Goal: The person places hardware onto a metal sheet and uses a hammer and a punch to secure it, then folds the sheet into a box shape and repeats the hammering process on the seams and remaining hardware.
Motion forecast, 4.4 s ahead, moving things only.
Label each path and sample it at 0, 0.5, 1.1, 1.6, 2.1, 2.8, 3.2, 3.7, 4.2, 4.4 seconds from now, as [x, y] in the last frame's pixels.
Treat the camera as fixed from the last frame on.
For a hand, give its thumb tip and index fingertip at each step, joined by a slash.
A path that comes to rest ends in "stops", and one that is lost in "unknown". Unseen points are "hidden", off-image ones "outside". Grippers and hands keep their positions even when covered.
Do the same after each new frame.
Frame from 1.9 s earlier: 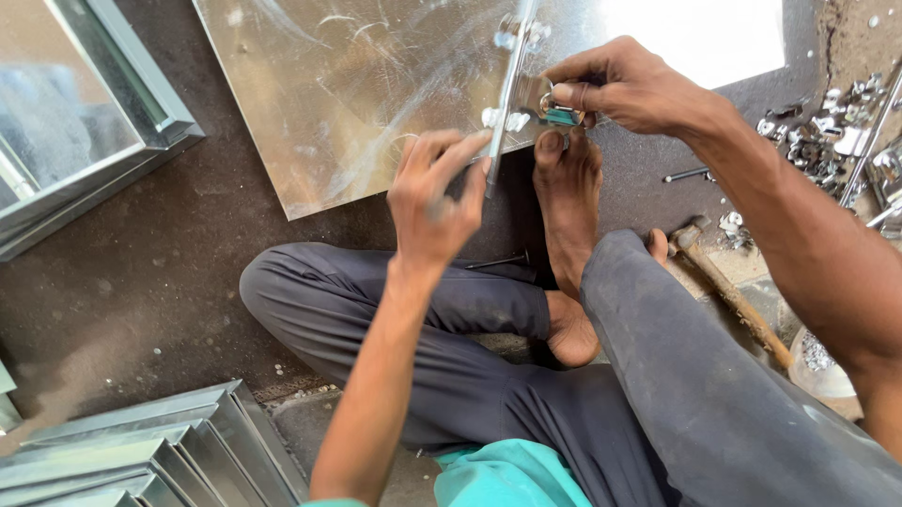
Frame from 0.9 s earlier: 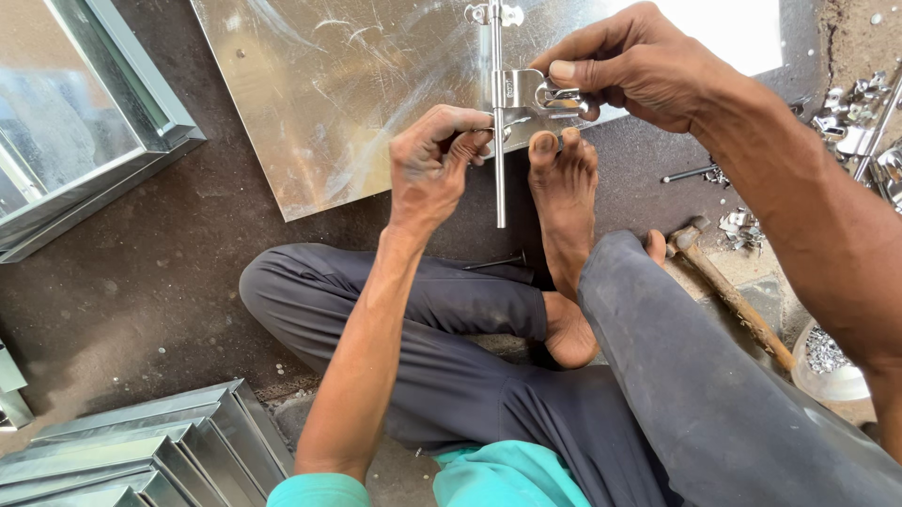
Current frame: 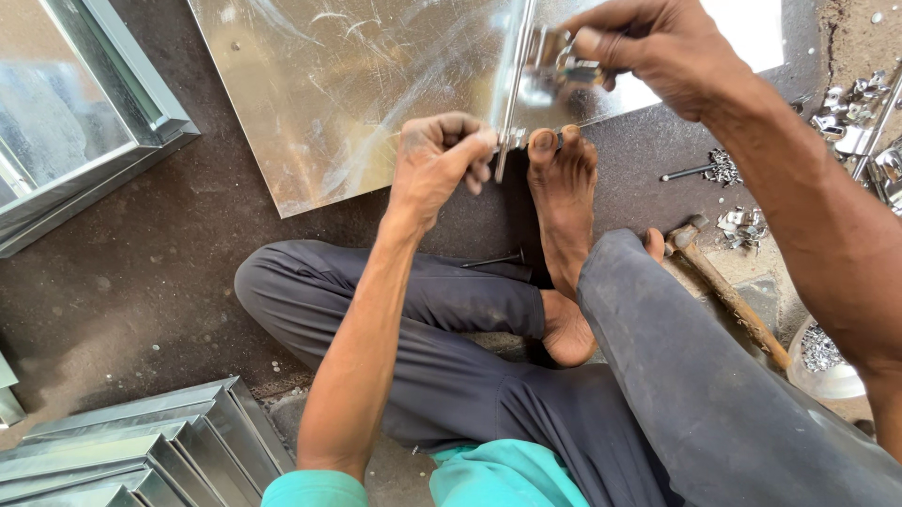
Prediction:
shiny metal sheet: [451, 70] [460, 70] [464, 67] [471, 71] [447, 76] [434, 93] stops
steel latch rod with hasp: [524, 56] [501, 97] [501, 98] [502, 99] [487, 106] [501, 104] [503, 92] stops
black marker pen: hidden hidden hidden hidden hidden [708, 157] [538, 118] [526, 118] [500, 126] [500, 125]
small steel guide bracket: [507, 139] [500, 125] [499, 120] [489, 122] stops
left hand: [491, 138]/[493, 140] [486, 139]/[487, 116] [490, 135]/[488, 115] [488, 27]/[473, 17] [473, 41]/[429, 5] [495, 105]/[465, 13] [500, 95]/[457, 66] [504, 96]/[460, 63] [502, 92]/[463, 53] [505, 91]/[463, 53]
right hand: [583, 44]/[566, 38] [538, 100]/[529, 80] [545, 116]/[519, 77] [551, 109]/[519, 75] [626, 124]/[637, 103] [686, 157]/[690, 144] [530, 124]/[531, 106] [521, 126]/[519, 109] [490, 136]/[487, 118] [491, 134]/[489, 119]

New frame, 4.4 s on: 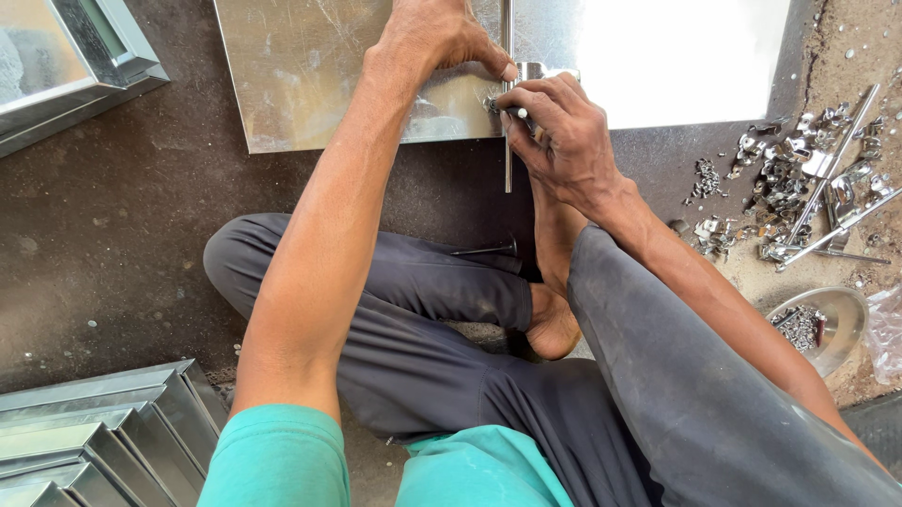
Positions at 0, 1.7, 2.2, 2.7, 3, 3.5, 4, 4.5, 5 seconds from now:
steel latch rod with hasp: [510, 77] [509, 80] [507, 82] [505, 87] [501, 89] [489, 77] [492, 79] [493, 79] [482, 82]
black marker pen: [513, 111] outside outside [588, 107] [520, 85] [586, 96] [581, 95] [573, 74] hidden
left hand: [510, 80]/[468, 35] [506, 86]/outside [504, 82]/outside [509, 83]/outside [499, 27]/[503, 34] [547, 102]/[547, 73] [544, 103]/[542, 71] [539, 101]/[540, 74] [486, 20]/outside
right hand: [503, 120]/[503, 103] outside outside [598, 80]/[578, 91] [521, 123]/[503, 100] [593, 103]/[594, 86] [577, 97]/[577, 84] [572, 81]/[572, 68] [613, 162]/[630, 136]

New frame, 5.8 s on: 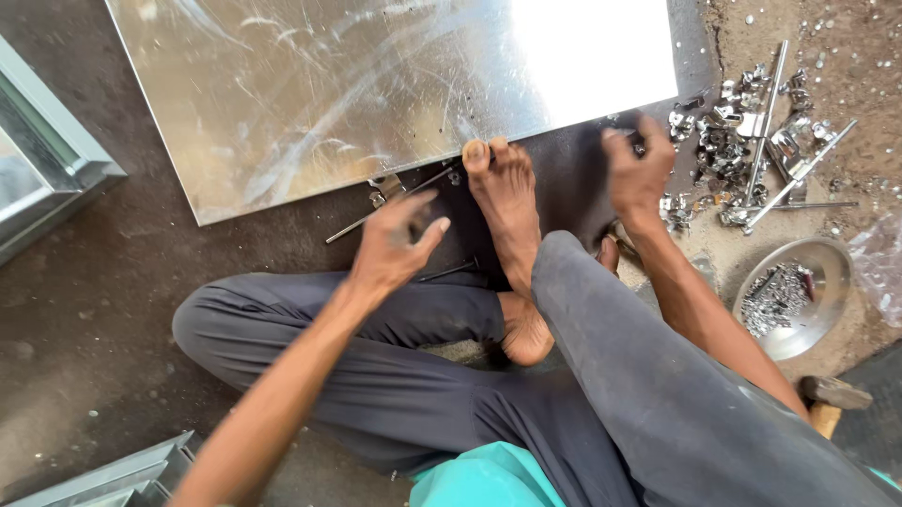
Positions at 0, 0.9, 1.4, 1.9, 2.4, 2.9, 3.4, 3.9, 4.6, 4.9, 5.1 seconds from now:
shiny metal sheet: [395, 82] [443, 75] [436, 91] [440, 123] stops
wooden-handled hammer: [626, 248] [626, 248] [626, 248] [659, 283] [671, 308] [652, 219] [635, 214] [616, 200] [734, 233] [590, 210] [579, 218]
flat-headed steel punch: [451, 270] [451, 270] [451, 270] [432, 259] [461, 147] [466, 145] [450, 146] [457, 156] [464, 150] [459, 143] [463, 155]
left hand: [432, 222]/[428, 195] [357, 173]/[364, 163] [362, 185]/[375, 182] [448, 269]/[447, 257] [468, 147]/[466, 134] [467, 151]/[466, 124] [461, 151]/[463, 135] stops
right hand: [611, 129]/[614, 130] [662, 97]/[655, 112] [651, 118]/[638, 125] [468, 189]/[448, 175] [513, 215]/[507, 188] [667, 294]/[675, 249] [647, 281]/[656, 249] [638, 264]/[642, 230] [706, 281]/[706, 270] [620, 275]/[617, 249] [627, 280]/[635, 243]

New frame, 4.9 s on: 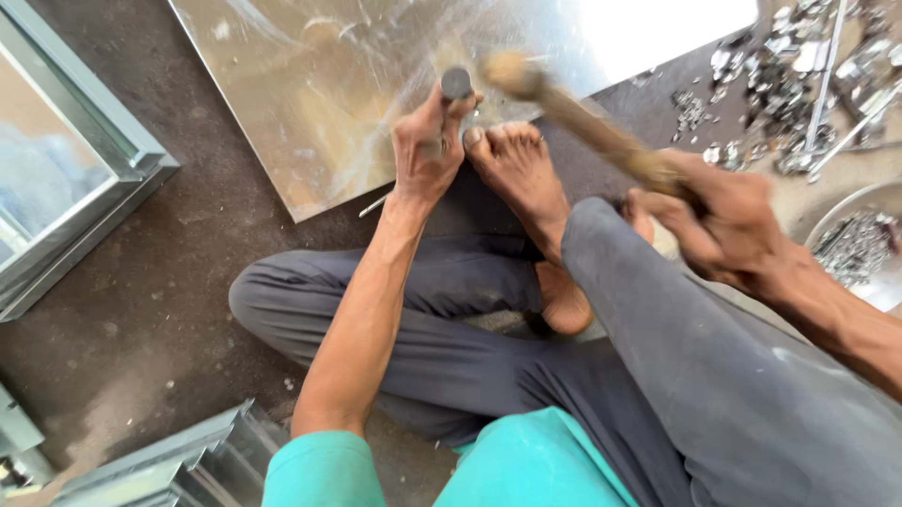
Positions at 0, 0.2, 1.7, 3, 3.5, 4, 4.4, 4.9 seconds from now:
shiny metal sheet: [430, 68] [430, 68] [430, 68] [430, 68] [430, 68] [430, 68] [430, 68] [408, 60]
wooden-handled hammer: [595, 134] [579, 143] [578, 170] [596, 117] [653, 128] [763, 136] [713, 39] outside
flat-headed steel punch: [455, 92] [461, 104] [473, 129] [513, 65] [517, 75] [516, 65] [254, 78] [218, 167]
left hand: [466, 104]/[464, 86] [466, 107]/[465, 89] [474, 133]/[474, 114] [514, 69]/[514, 57] [518, 82]/[522, 66] [517, 79]/[522, 61] [303, 102]/[276, 61] [210, 165]/[217, 160]
right hand: [644, 205]/[639, 179] [650, 208]/[657, 167] [640, 223]/[641, 195] [655, 189]/[659, 167] [682, 200]/[693, 169] [682, 199]/[682, 188] [704, 73]/[710, 90] [699, 87]/[734, 92]

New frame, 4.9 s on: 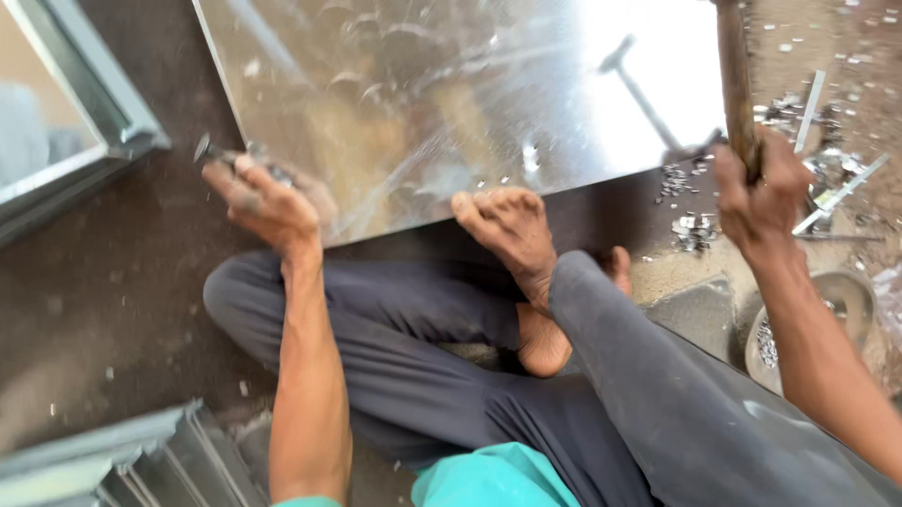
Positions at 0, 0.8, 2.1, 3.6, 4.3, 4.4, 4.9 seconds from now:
shiny metal sheet: [458, 99] [443, 108] [443, 108] [462, 86] [422, 93] stops
wooden-handled hammer: [736, 73] [547, 98] [629, 53] [625, 211] [607, 216] stops
flat-headed steel punch: [242, 162] [444, 45] [464, 25] hidden hidden hidden hidden
left hand: [236, 159]/[241, 155] [452, 51]/[451, 19] [468, 35]/[470, 19] [430, 236]/[426, 221] [668, 278]/[668, 260] [646, 260]/[649, 241] [488, 235]/[484, 230]
right hand: [702, 161]/[730, 171] [580, 166]/[589, 144] [639, 138]/[641, 137] [631, 147]/[629, 141] [411, 350]/[410, 373] [390, 359]/[402, 382] [495, 207]/[484, 222]

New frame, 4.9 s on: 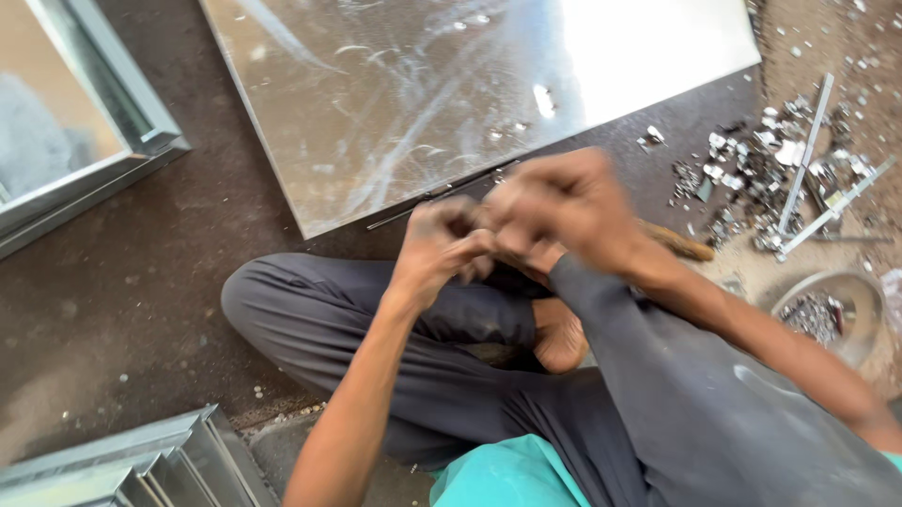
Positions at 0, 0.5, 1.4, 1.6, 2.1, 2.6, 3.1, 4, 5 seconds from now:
steel latch rod with hasp: [437, 196] [437, 196] [458, 184] [453, 185] [432, 200] [422, 192] stops
small steel guide bracket: hidden hidden hidden hidden hidden [380, 256] [504, 147] [529, 155] [501, 95]
small steel guide bracket: [499, 171] [499, 171] [488, 163] [486, 159] [471, 161] stops
left hand: [497, 230]/[491, 226] [422, 195]/[383, 168] [425, 216]/[420, 193] [423, 212]/[422, 187] [419, 212]/[415, 183] [414, 238]/[404, 215] [507, 174]/[506, 153] [518, 173]/[520, 150] [482, 95]/[482, 83]
right hand: [514, 196]/[500, 212] [594, 138]/[581, 136] [696, 148]/[698, 149] [674, 156]/[675, 149] [669, 152]/[667, 148] [633, 164]/[632, 157] [521, 166]/[523, 158] [542, 146]/[540, 134] [522, 95]/[510, 72]

